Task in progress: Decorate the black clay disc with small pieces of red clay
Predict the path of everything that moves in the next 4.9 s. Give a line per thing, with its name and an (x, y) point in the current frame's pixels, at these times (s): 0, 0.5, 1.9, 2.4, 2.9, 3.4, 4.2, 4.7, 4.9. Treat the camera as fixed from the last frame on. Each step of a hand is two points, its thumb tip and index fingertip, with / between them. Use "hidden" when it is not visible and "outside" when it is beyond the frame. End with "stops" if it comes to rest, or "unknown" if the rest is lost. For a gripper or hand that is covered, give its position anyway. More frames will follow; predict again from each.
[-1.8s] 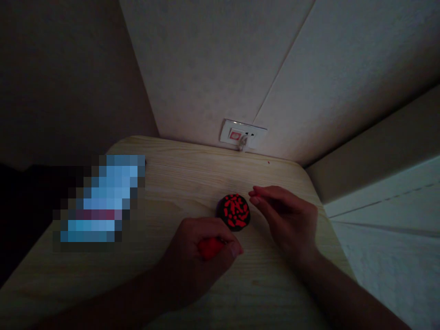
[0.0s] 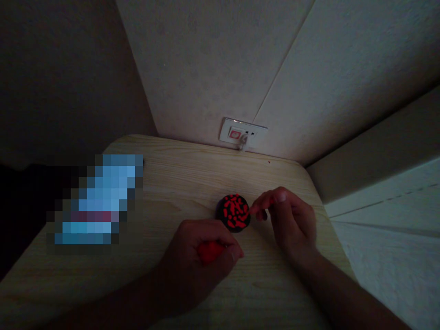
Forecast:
small red clay piece: (272, 196) (250, 196) (249, 188) (242, 194) stops
right hand: (277, 190)/(258, 210) (251, 203)/(249, 196) (248, 195)/(246, 186) (244, 197)/(240, 195) (242, 198)/(240, 197) (244, 196)/(241, 194) (243, 197)/(242, 200) stops

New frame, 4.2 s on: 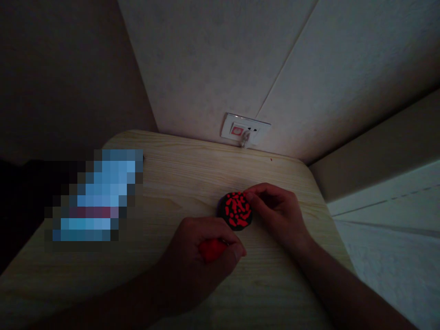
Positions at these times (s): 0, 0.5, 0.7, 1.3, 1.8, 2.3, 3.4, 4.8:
lump of red clay: (212, 249) (213, 249) (213, 249) (213, 249) (212, 249) (215, 253) (222, 256) (224, 253)
left hand: (239, 246)/(242, 261) (239, 246)/(243, 261) (239, 246)/(243, 261) (240, 246)/(242, 261) (235, 233)/(235, 254) (234, 252)/(236, 252) (234, 266)/(238, 261) (237, 272)/(240, 260)
right hand: (245, 195)/(244, 197) (245, 195)/(244, 197) (245, 194)/(243, 197) (247, 194)/(244, 195) (276, 193)/(267, 205) (224, 284)/(229, 263) (247, 263)/(239, 248) (248, 261)/(243, 257)

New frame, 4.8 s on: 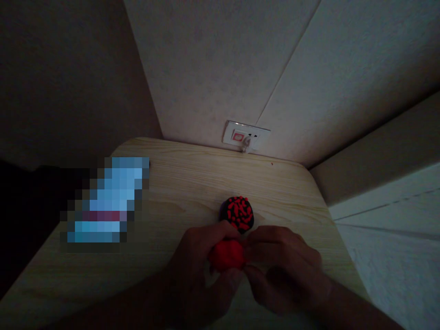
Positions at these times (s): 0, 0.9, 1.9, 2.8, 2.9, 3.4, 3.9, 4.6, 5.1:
lump of red clay: (227, 255) (228, 251) (227, 247) (221, 236) (221, 237) (224, 241) (226, 244) stops
small red clay piece: hidden hidden hidden (271, 284) (276, 259) (274, 194) (268, 190) (265, 194) (264, 190)
left hand: (239, 273)/(242, 262) (234, 259)/(240, 249) (234, 255)/(238, 248) (231, 240)/(233, 237) (232, 239)/(234, 237) (234, 245)/(237, 246) (235, 249)/(238, 249) (237, 250)/(239, 252) (237, 251)/(239, 253)
right hand: (250, 263)/(245, 258) (247, 253)/(242, 248) (246, 250)/(242, 242) (262, 275)/(258, 286) (266, 256)/(263, 261) (272, 198)/(273, 193) (272, 191)/(266, 191) (262, 198)/(261, 197) (262, 195)/(262, 188)

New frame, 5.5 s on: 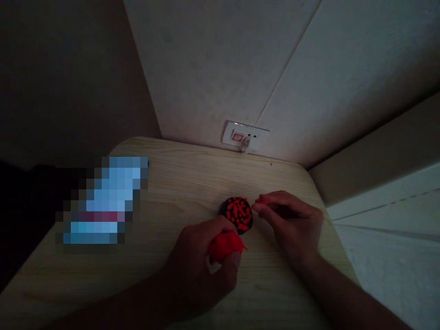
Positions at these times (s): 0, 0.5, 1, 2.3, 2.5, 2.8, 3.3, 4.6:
lump of red clay: (225, 246) (225, 247) (221, 253) (214, 237) (213, 237) (212, 239) (211, 242) (210, 242)
small red clay piece: (261, 201) (259, 199) (262, 206) (243, 237) (243, 240) (242, 238) (244, 239) hidden
left hand: (235, 251)/(237, 255) (235, 250)/(236, 252) (239, 256)/(233, 263) (241, 238)/(242, 251) (242, 239)/(241, 250) (237, 232)/(239, 252) (240, 240)/(246, 250) (241, 236)/(243, 249)
right hand: (254, 206)/(260, 198) (254, 204)/(257, 196) (253, 211)/(256, 208) (246, 243)/(240, 231) (247, 244)/(237, 233) (245, 242)/(238, 235) (243, 243)/(244, 240) (245, 246)/(240, 244)

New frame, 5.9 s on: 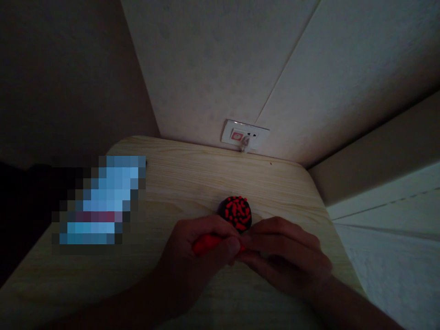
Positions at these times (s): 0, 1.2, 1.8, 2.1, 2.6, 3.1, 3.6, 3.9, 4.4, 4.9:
small red clay piece: hidden hidden (254, 245) (271, 228) (263, 220) (262, 206) (259, 213) (261, 218) (267, 192) (258, 205)
left hand: (239, 238)/(240, 253) (239, 242)/(240, 248) (235, 244)/(235, 251) (230, 241)/(229, 248) (236, 250)/(232, 256) (239, 249)/(238, 249) (249, 254)/(245, 254) (250, 257)/(242, 258) (249, 250)/(245, 257) (249, 250)/(244, 258)
right hand: (241, 255)/(242, 247) (243, 248)/(239, 244) (251, 247)/(246, 247) (270, 227)/(270, 229) (256, 223)/(265, 219) (262, 209)/(254, 202) (249, 218)/(255, 210) (248, 220)/(262, 221) (268, 194)/(260, 187) (255, 210)/(262, 202)

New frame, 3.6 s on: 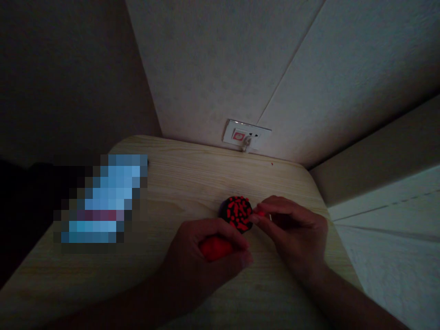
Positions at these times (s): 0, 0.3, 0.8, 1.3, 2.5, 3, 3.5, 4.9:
lump of red clay: (216, 248) (217, 248) (217, 246) (218, 246) (218, 246) (218, 247) (212, 244) (199, 230)
small red clay piece: (261, 214) (263, 218) (269, 192) (259, 205) (268, 192) (266, 192) (268, 184) (277, 182)
left hand: (251, 254)/(247, 254) (252, 257)/(244, 258) (250, 250)/(246, 257) (251, 250)/(246, 258) (250, 250)/(246, 258) (251, 250)/(247, 260) (243, 242)/(241, 247) (218, 208)/(213, 211)
right hand: (251, 218)/(257, 210) (249, 221)/(264, 221) (270, 194)/(262, 187) (256, 210)/(264, 202) (268, 192)/(264, 187) (265, 195)/(264, 189) (268, 186)/(266, 183) (281, 184)/(272, 178)

